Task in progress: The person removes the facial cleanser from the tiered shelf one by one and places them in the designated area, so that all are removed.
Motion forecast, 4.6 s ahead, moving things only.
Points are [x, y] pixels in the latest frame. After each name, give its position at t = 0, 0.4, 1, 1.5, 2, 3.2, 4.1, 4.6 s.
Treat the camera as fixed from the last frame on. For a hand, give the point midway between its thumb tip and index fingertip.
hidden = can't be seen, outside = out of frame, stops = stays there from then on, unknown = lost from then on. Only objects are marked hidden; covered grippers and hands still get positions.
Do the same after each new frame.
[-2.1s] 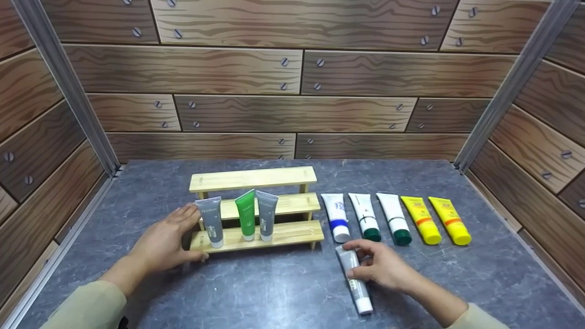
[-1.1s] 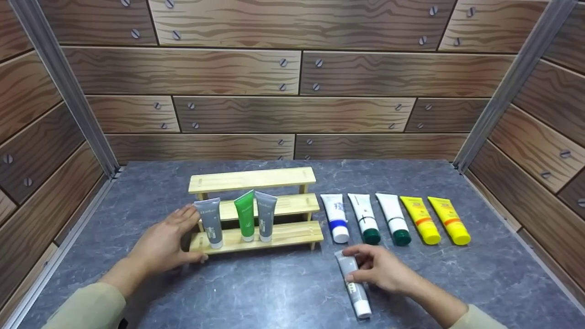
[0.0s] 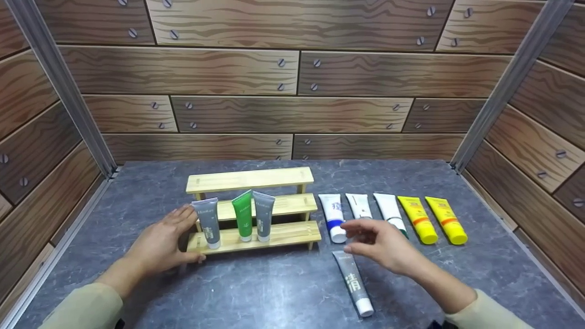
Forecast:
gray cleanser tube with white cap: [263, 217] [263, 217] [263, 217] [263, 217] [264, 216] [309, 230] [353, 238] [376, 252]
right hand: [348, 240] [319, 225] [277, 223] [268, 227] [269, 229] [311, 225] [351, 234] [374, 246]

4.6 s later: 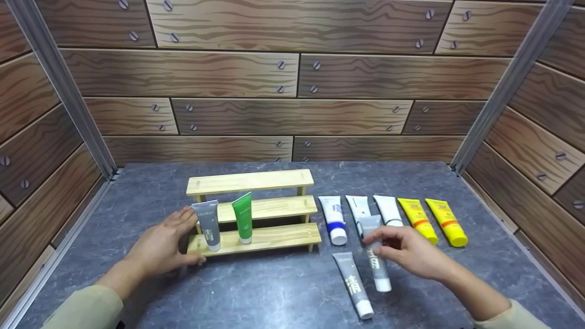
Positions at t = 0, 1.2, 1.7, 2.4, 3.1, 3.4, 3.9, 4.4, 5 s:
gray cleanser tube with white cap: [376, 254] [378, 277] [377, 282] [375, 282] [377, 281] [377, 281] [376, 275] stops
right hand: [374, 248] [372, 262] [371, 268] [369, 269] [372, 269] [377, 268] [383, 257] [346, 233] [274, 220]

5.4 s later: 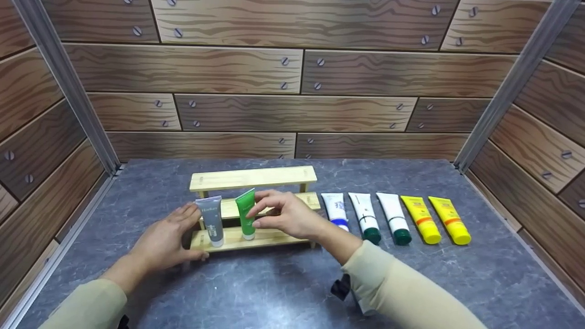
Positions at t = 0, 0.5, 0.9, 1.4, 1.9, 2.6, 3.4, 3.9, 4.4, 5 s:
green cleanser tube with white cap: [247, 214] [245, 214] [249, 220] [276, 226] [294, 238] [311, 242] [344, 238] [364, 238] [380, 241] [394, 251]
right hand: [261, 223] [255, 223] [256, 222] [278, 226] [296, 237] [313, 240] [345, 235] [364, 233] [379, 235] [391, 245]

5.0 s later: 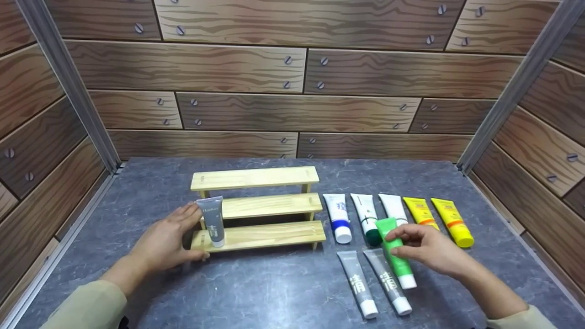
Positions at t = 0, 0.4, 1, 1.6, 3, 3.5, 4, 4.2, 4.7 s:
green cleanser tube with white cap: [397, 253] [405, 262] [414, 272] [417, 276] [416, 285] stops
right hand: [393, 247] [399, 253] [407, 264] [409, 268] [417, 255] [378, 228] [303, 220] [275, 220] [232, 228]

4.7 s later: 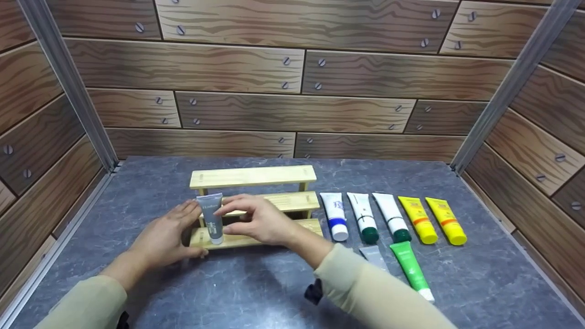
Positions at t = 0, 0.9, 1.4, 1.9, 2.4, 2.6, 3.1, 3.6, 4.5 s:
gray cleanser tube with white cap: [213, 218] [218, 225] [234, 243] [261, 241] [305, 232] [326, 229] [369, 225] [394, 230] [427, 241]
right hand: [231, 225] [220, 228] [235, 241] [262, 239] [304, 232] [324, 229] [365, 223] [390, 226] [420, 236]

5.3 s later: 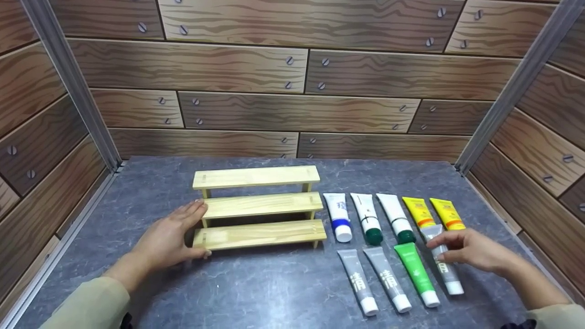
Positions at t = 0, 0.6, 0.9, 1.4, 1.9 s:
gray cleanser tube with white cap: [443, 260] [445, 271] [443, 275] stops
right hand: [436, 254] [437, 264] [435, 265] [441, 265] [443, 264]

